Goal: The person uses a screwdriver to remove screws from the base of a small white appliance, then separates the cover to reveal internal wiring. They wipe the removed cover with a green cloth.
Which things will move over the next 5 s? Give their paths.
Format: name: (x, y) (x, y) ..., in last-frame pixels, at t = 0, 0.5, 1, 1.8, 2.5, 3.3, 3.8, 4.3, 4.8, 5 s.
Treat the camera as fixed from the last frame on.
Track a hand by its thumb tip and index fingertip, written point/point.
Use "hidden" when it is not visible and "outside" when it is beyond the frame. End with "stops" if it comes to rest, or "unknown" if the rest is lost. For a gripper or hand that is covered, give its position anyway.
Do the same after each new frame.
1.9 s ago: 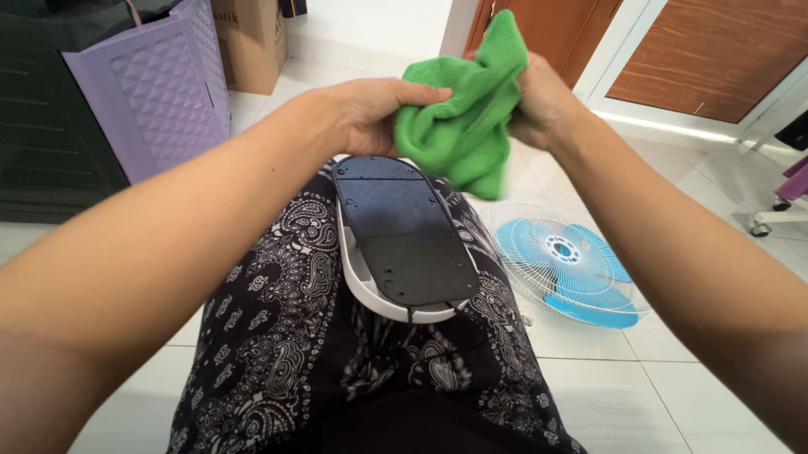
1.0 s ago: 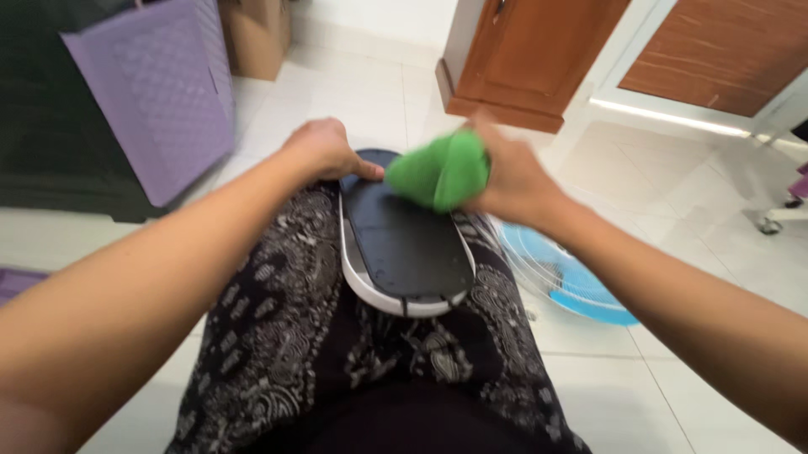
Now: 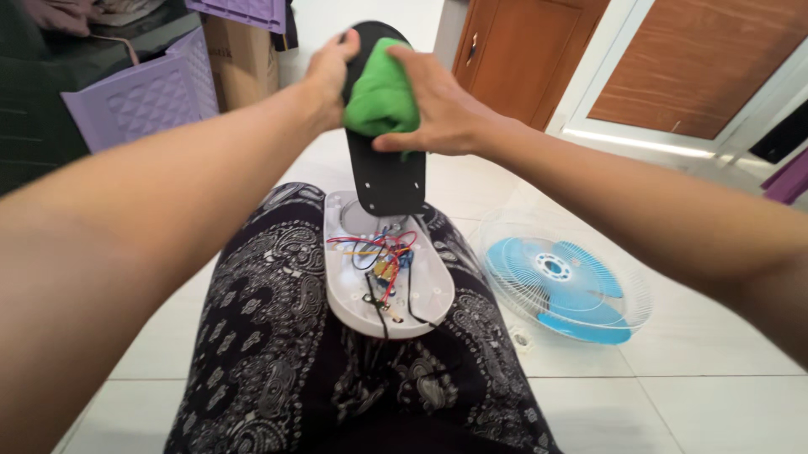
green cloth: (381, 92) (390, 57) (395, 62) (402, 25) (373, 86) (401, 74) (398, 114) (393, 129) (399, 137) (424, 116)
black oval cover plate: (385, 122) (387, 111) (387, 114) (394, 100) (388, 107) (391, 109) (405, 148) (403, 148) (415, 156) (420, 167)
left hand: (354, 31)/(371, 34) (347, 23)/(378, 34) (359, 20)/(391, 35) (350, 16)/(380, 19) (349, 16)/(380, 29) (349, 23)/(381, 36) (347, 80)/(373, 85) (346, 79)/(371, 85) (361, 95)/(377, 101) (369, 109)/(380, 118)
right hand: (379, 147)/(386, 45) (382, 87)/(396, 2) (409, 91)/(391, 30) (392, 49)/outside (382, 113)/(369, 50) (403, 101)/(395, 40) (405, 140)/(384, 82) (399, 155)/(378, 96) (410, 165)/(385, 108) (417, 125)/(410, 86)

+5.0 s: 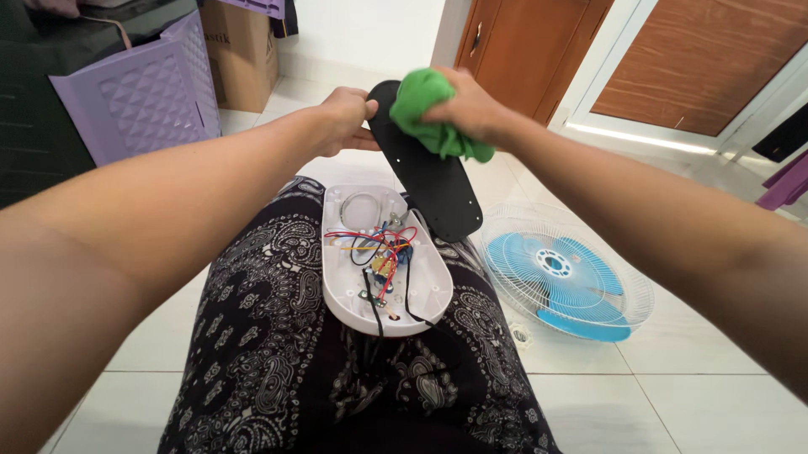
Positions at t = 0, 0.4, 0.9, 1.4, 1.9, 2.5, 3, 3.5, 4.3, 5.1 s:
green cloth: (429, 111) (399, 131) (397, 113) (395, 108) (416, 123) (438, 130) (454, 178) (420, 143) (474, 235) (468, 217)
black oval cover plate: (424, 163) (416, 169) (422, 170) (420, 164) (411, 159) (412, 162) (407, 161) (426, 165) (432, 174) (421, 175)
left hand: (373, 103)/(385, 112) (371, 99)/(381, 101) (366, 101)/(381, 108) (358, 99)/(376, 102) (348, 104)/(365, 108) (350, 102)/(366, 110) (353, 96)/(368, 106) (377, 91)/(388, 98) (386, 91)/(395, 103) (372, 110)/(381, 117)
right hand: (422, 120)/(415, 80) (402, 158)/(391, 100) (393, 142)/(390, 84) (390, 138)/(393, 78) (409, 151)/(420, 94) (429, 157)/(435, 99) (455, 204)/(445, 147) (428, 172)/(415, 112) (483, 257)/(441, 218) (477, 235)/(457, 192)

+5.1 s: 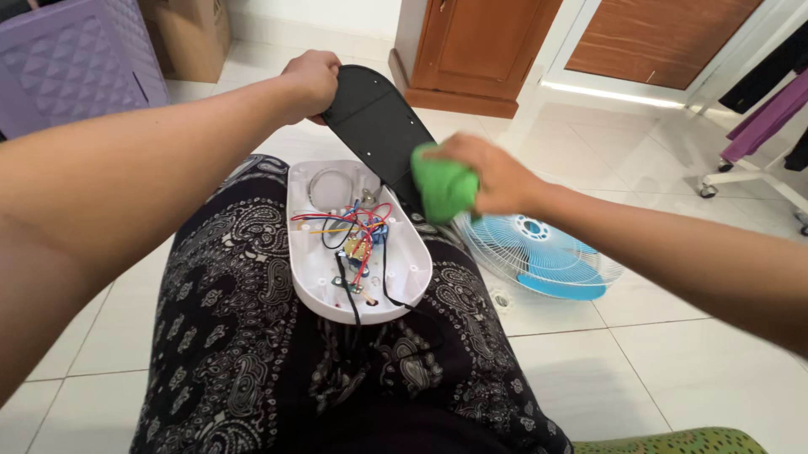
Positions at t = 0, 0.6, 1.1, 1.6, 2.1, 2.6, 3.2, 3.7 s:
green cloth: (443, 184) (437, 189) (429, 193) (410, 169) (395, 159) (387, 118) (363, 125) (372, 109)
black oval cover plate: (391, 141) (387, 145) (389, 140) (394, 144) (406, 163) (413, 158) (409, 165) (404, 149)
left hand: (331, 69)/(343, 77) (318, 84)/(324, 80) (323, 69)/(323, 77) (347, 71)/(341, 85) (349, 78)/(344, 94) (351, 60)/(348, 92) (308, 49)/(351, 92) (342, 68)/(359, 103)
right hand: (453, 203)/(430, 158) (440, 213)/(426, 162) (436, 214)/(414, 160) (408, 191)/(393, 141) (396, 182)/(383, 125) (382, 144)/(376, 85) (362, 151)/(344, 90) (358, 135)/(361, 73)

